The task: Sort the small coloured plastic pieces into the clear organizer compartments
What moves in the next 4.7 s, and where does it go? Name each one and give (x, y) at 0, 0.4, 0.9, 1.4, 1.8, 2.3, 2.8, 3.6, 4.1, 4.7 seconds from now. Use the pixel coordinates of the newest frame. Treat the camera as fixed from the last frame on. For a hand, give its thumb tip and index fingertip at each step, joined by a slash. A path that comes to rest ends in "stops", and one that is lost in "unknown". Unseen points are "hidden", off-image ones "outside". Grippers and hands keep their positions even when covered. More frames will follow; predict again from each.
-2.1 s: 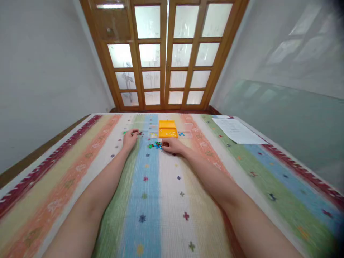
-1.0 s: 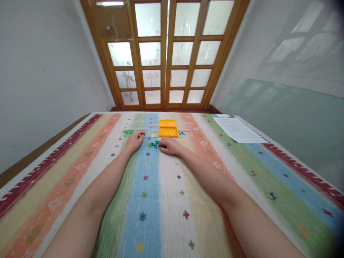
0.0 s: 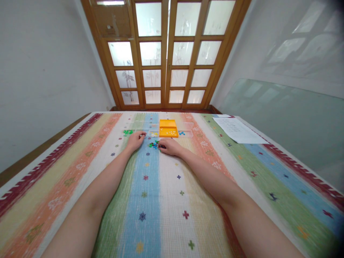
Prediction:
small white plastic piece: hidden (163, 140) (175, 132) hidden hidden hidden hidden hidden hidden hidden
small blue plastic piece: hidden hidden hidden hidden hidden hidden hidden hidden (166, 147) (175, 131)
right hand: (160, 149)/(158, 149) (162, 142)/(161, 142) (177, 132)/(175, 131) (171, 135)/(169, 134) (159, 146)/(158, 146) (157, 148)/(157, 148) (168, 135)/(166, 136) (168, 142)/(166, 144) (171, 148)/(168, 149) (176, 132)/(175, 132)

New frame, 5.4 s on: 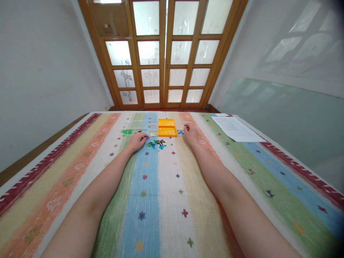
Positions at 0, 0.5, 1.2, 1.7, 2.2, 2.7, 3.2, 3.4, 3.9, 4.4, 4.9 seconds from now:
small green plastic piece: hidden hidden (160, 145) (133, 129) (122, 130) hidden hidden hidden hidden hidden hidden
left hand: (147, 138)/(149, 138) (159, 149)/(160, 150) (159, 147)/(160, 148) (134, 129)/(135, 129) (121, 129)/(121, 127) (123, 130)/(125, 128) (147, 142)/(149, 141) (149, 145)/(150, 144) (148, 144)/(152, 142) (149, 143)/(153, 143) (149, 142)/(150, 143)
right hand: (186, 128)/(184, 126) (186, 128)/(184, 127) (183, 129)/(180, 128) (181, 129)/(179, 129) (181, 130)/(178, 129) (180, 130)/(178, 130) (176, 132)/(173, 131) (176, 132)/(173, 131) (169, 137)/(166, 137) stops

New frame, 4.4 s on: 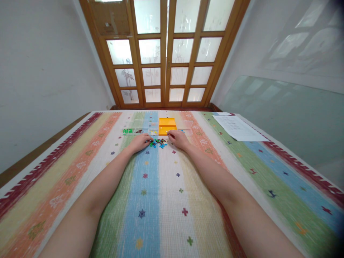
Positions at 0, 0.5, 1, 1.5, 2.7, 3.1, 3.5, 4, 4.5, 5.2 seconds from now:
small dark brown plastic piece: hidden (149, 140) (148, 136) (144, 131) (136, 129) hidden hidden hidden hidden hidden
left hand: (150, 142)/(154, 142) (149, 141)/(150, 142) (149, 138)/(150, 138) (143, 132)/(145, 131) (135, 128)/(136, 127) (142, 131)/(142, 125) (146, 134)/(147, 131) (150, 142)/(154, 141) (149, 141)/(150, 141) (149, 142)/(150, 142)

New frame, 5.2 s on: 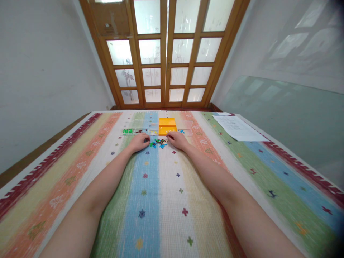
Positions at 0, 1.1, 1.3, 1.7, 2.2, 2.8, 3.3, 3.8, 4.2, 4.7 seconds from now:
small dark brown plastic piece: (149, 140) (139, 131) (136, 130) hidden hidden hidden hidden hidden hidden hidden
small green plastic piece: hidden hidden hidden hidden hidden (152, 143) (150, 141) (136, 131) (128, 130) hidden
left hand: (149, 142)/(150, 142) (139, 132)/(140, 132) (137, 131)/(137, 131) (137, 131)/(138, 130) (150, 143)/(153, 143) (150, 144)/(152, 144) (151, 142)/(151, 142) (137, 131)/(137, 130) (128, 129)/(127, 129) (128, 131)/(127, 130)

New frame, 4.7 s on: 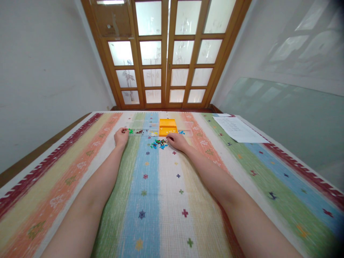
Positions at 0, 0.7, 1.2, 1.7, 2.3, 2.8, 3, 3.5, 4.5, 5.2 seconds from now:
small green plastic piece: hidden hidden (152, 143) (150, 140) (128, 129) hidden hidden hidden hidden hidden
small white plastic piece: hidden hidden hidden hidden hidden hidden (168, 145) (168, 140) (176, 129) hidden
left hand: (128, 131)/(128, 130) (145, 138)/(146, 138) (151, 145)/(153, 145) (150, 142)/(151, 141) (128, 131)/(128, 128) (130, 131)/(131, 128) (132, 131)/(133, 129) (136, 133)/(138, 131) (142, 136)/(145, 135) (142, 136)/(145, 136)
right hand: (168, 139)/(166, 140) (168, 139)/(167, 139) (168, 139)/(166, 139) (168, 139)/(166, 139) (168, 139)/(166, 140) (170, 145)/(169, 144) (171, 147)/(169, 146) (170, 143)/(169, 143) (177, 130)/(176, 130) (170, 142)/(167, 142)

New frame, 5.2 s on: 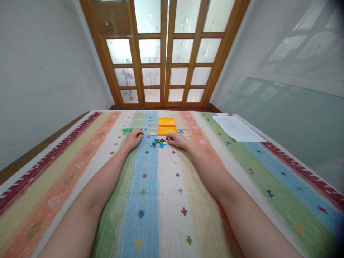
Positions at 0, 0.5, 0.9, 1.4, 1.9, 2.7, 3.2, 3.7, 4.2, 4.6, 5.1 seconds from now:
small white plastic piece: (167, 140) (169, 134) (174, 128) hidden hidden hidden hidden hidden hidden hidden hidden
small white plastic piece: hidden hidden hidden hidden hidden (166, 140) (168, 135) (172, 129) hidden hidden hidden
right hand: (169, 141)/(167, 141) (171, 136)/(169, 136) (176, 130)/(173, 128) (179, 129)/(175, 126) (175, 131)/(172, 130) (168, 142)/(166, 141) (170, 138)/(169, 138) (175, 130)/(171, 129) (171, 130)/(169, 126) (167, 133)/(166, 126) (168, 135)/(165, 136)

